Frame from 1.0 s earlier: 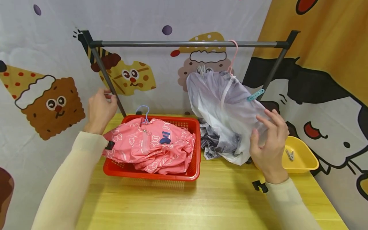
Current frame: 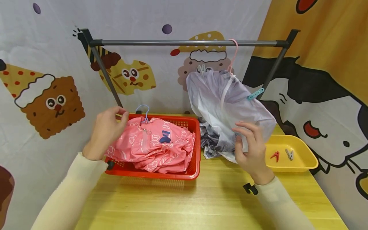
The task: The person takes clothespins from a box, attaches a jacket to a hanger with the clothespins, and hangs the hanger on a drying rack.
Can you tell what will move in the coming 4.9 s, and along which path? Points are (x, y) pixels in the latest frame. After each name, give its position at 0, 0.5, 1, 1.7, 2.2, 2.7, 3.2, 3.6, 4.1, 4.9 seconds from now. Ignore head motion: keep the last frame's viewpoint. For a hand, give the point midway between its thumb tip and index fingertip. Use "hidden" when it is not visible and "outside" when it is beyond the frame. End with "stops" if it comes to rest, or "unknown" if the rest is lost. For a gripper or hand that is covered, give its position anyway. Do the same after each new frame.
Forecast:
pink patterned jacket: (152, 144) (152, 144) (152, 144) (152, 144) (152, 144) (152, 143) (152, 141) (152, 141) (152, 140) (152, 136)
blue hanger: (146, 118) (146, 118) (146, 118) (146, 118) (145, 117) (147, 112) (148, 110) (149, 109) (150, 107) (149, 100)
left hand: (128, 114) (125, 124) (123, 128) (121, 130) (121, 129) (121, 125) (119, 122) (118, 119) (117, 116) (112, 109)
right hand: (238, 133) (226, 133) (216, 133) (208, 136) (205, 137) (202, 137) (202, 135) (203, 131) (201, 128) (198, 121)

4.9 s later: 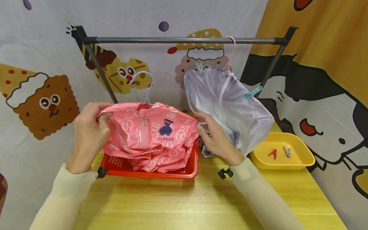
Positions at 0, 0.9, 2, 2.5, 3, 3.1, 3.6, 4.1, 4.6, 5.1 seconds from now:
pink patterned jacket: (150, 135) (153, 133) (156, 133) (156, 133) (160, 134) stops
blue hanger: (147, 99) (153, 96) (159, 94) (159, 94) (165, 94) (167, 94) (168, 95) (168, 97) stops
left hand: (109, 108) (110, 101) (113, 114) (111, 116) (118, 114) (119, 114) (119, 114) (118, 117) (118, 118) (117, 120)
right hand: (197, 120) (196, 118) (203, 119) (203, 119) (208, 120) (209, 120) (212, 125) (226, 128) (255, 129) (284, 123)

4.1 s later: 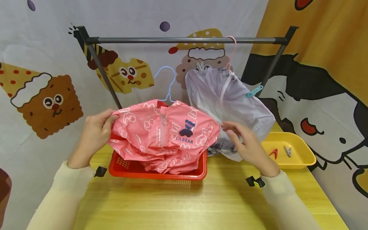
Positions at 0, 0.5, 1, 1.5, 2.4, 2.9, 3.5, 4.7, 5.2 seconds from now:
blue hanger: (169, 96) (169, 97) (169, 98) (169, 100) (169, 101) stops
red clothespin: (274, 153) (274, 153) (274, 153) (274, 153) (274, 153) (273, 151) (272, 150) (274, 143) (280, 129)
right hand: (227, 128) (256, 128) (285, 122) (283, 129) (275, 148) (272, 151) (272, 155) (278, 143) (285, 132)

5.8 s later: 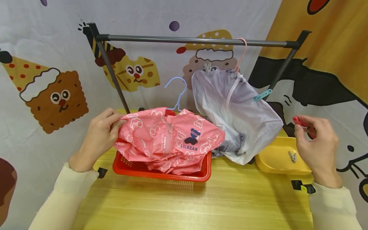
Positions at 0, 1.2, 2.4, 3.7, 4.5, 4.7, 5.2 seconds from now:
red clothespin: (300, 122) (278, 117) (251, 122) (232, 121) (219, 122) (216, 122) (210, 121)
right hand: (302, 122) (279, 116) (253, 124) (231, 119) (219, 123) (215, 123) (208, 121)

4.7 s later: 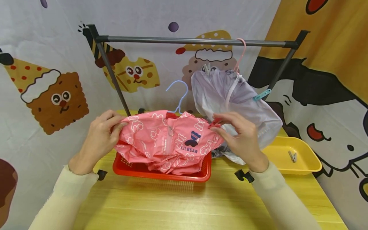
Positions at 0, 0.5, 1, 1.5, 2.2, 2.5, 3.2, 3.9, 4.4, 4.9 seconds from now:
blue hanger: (179, 108) (179, 108) (178, 109) (179, 109) (180, 106) (182, 103) (186, 99) (188, 97) (186, 100) (184, 104)
red clothespin: (215, 123) (210, 121) (200, 119) (187, 119) (175, 118) (172, 118) (161, 115) (153, 110) (147, 111) (145, 113)
right hand: (214, 124) (207, 122) (198, 122) (186, 126) (175, 122) (170, 120) (159, 116) (150, 112) (145, 112) (143, 113)

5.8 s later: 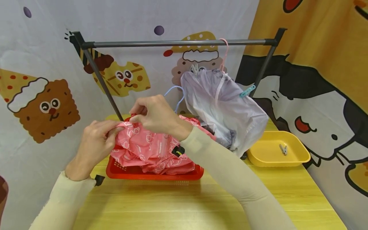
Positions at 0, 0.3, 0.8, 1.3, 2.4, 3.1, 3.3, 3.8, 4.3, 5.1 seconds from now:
right hand: (131, 117) (130, 117) (128, 118) (129, 118) (151, 126) (168, 134) (174, 137) (193, 135) (216, 123) (261, 106)

